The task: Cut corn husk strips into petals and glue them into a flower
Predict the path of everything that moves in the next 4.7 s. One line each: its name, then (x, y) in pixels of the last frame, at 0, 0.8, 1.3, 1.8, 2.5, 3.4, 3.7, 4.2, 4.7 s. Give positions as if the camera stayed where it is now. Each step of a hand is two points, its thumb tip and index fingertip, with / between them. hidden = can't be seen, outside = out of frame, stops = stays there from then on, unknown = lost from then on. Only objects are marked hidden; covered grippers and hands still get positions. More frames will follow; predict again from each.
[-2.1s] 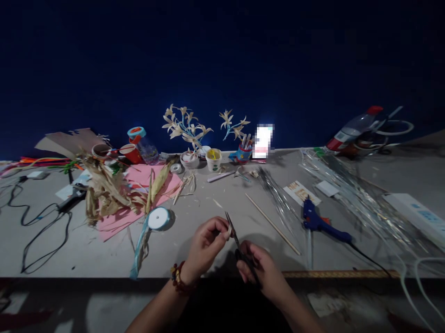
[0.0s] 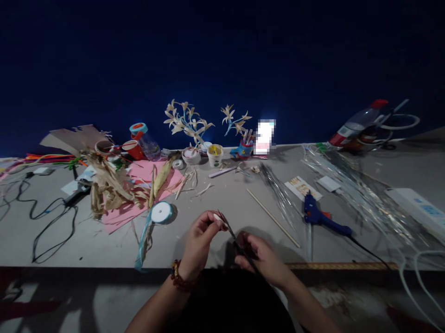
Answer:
black scissors: (236, 240) (235, 240) (236, 241) (237, 240) (239, 237) (240, 238) (246, 222) (241, 219) (240, 219)

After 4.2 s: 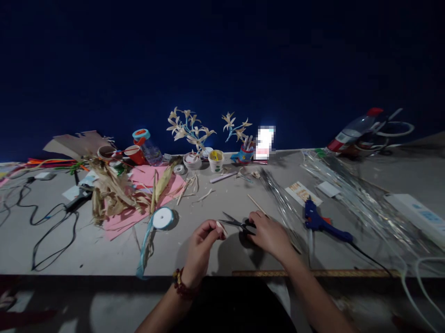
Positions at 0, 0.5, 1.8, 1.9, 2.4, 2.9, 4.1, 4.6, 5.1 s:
black scissors: (243, 225) (241, 224) (238, 217) stops
small corn husk petal piece: (221, 228) (222, 225) (232, 228) (233, 228) (235, 228) (236, 224) (235, 230) stops
left hand: (221, 227)/(221, 234) (223, 224)/(222, 231) (228, 227)/(230, 232) (226, 226)/(228, 231) (231, 227)/(233, 231) (230, 227)/(235, 231) (229, 232)/(234, 239) stops
right hand: (249, 231)/(251, 224) (251, 234)/(250, 231) (237, 227)/(235, 230) (240, 227)/(237, 231) (242, 226)/(239, 231) (243, 225)/(240, 227) (242, 226)/(236, 227) stops

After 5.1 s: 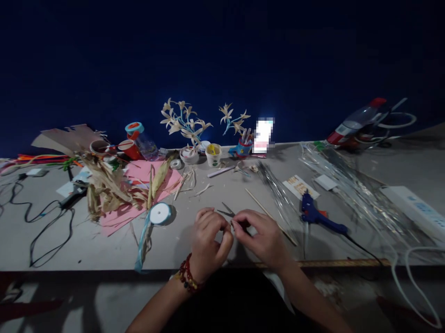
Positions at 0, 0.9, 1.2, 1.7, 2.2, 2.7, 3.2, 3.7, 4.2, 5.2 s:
small corn husk petal piece: (232, 227) (228, 229) (232, 228) (233, 227) (227, 227) (233, 235) (233, 227) (230, 228) (231, 229) (238, 224)
left hand: (226, 228)/(229, 236) (223, 230)/(227, 238) (225, 230)/(227, 239) (226, 229)/(228, 237) (224, 227)/(226, 236) (230, 233)/(228, 239) (229, 227)/(227, 232) (226, 229)/(227, 227) (226, 230)/(230, 232) (222, 224)/(227, 224)
right hand: (237, 223)/(235, 225) (254, 217)/(250, 218) (238, 225)/(234, 226) (243, 229)/(238, 221) (257, 220)/(250, 213) (237, 236)/(239, 238) (236, 226)/(233, 218) (239, 228)/(232, 226) (237, 231)/(233, 231) (242, 226)/(240, 229)

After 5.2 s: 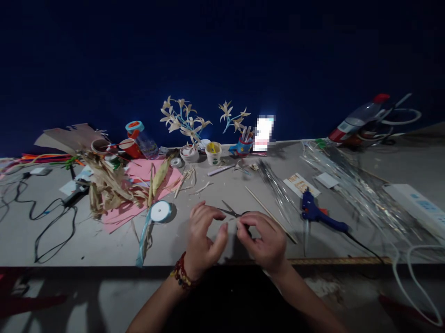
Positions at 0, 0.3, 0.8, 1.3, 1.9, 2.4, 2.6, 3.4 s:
small corn husk petal piece: (237, 222) (233, 223) (235, 223) (233, 222) (227, 222) stops
right hand: (241, 223)/(239, 226) (239, 223)/(236, 227) (241, 223)/(238, 226) (240, 221)/(236, 222) (249, 220)/(245, 221) (238, 219)/(235, 221) (252, 216)/(249, 217) (230, 226)/(231, 227)

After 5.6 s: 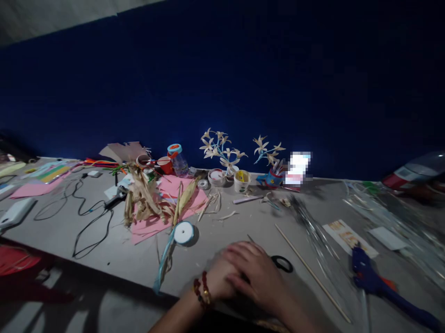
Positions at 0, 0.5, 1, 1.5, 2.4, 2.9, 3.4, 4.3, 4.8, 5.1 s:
long greenish corn husk strip: (178, 203) (178, 203) (179, 199) (171, 198) (252, 246) (263, 259) (272, 258) (274, 258) (270, 255) (269, 256)
right hand: (225, 277)/(221, 255) (264, 274)/(256, 267) (266, 277)/(258, 274) (267, 280)/(258, 277) (258, 275)/(260, 284) (263, 285)/(267, 288) (265, 270)/(269, 283) (266, 271)/(267, 279) (263, 271)/(267, 285) (267, 271)/(268, 286)

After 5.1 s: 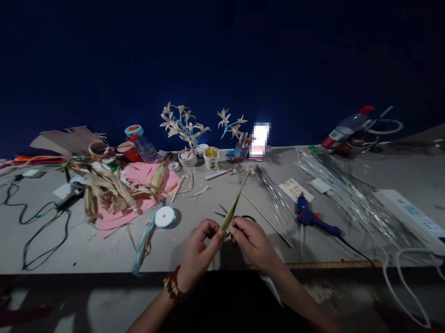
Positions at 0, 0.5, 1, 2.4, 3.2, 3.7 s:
right hand: (231, 228)/(232, 239) (230, 230)/(230, 236) (230, 231)/(227, 236) (230, 231)/(230, 238) (230, 230)/(229, 236) (236, 225)/(234, 228)

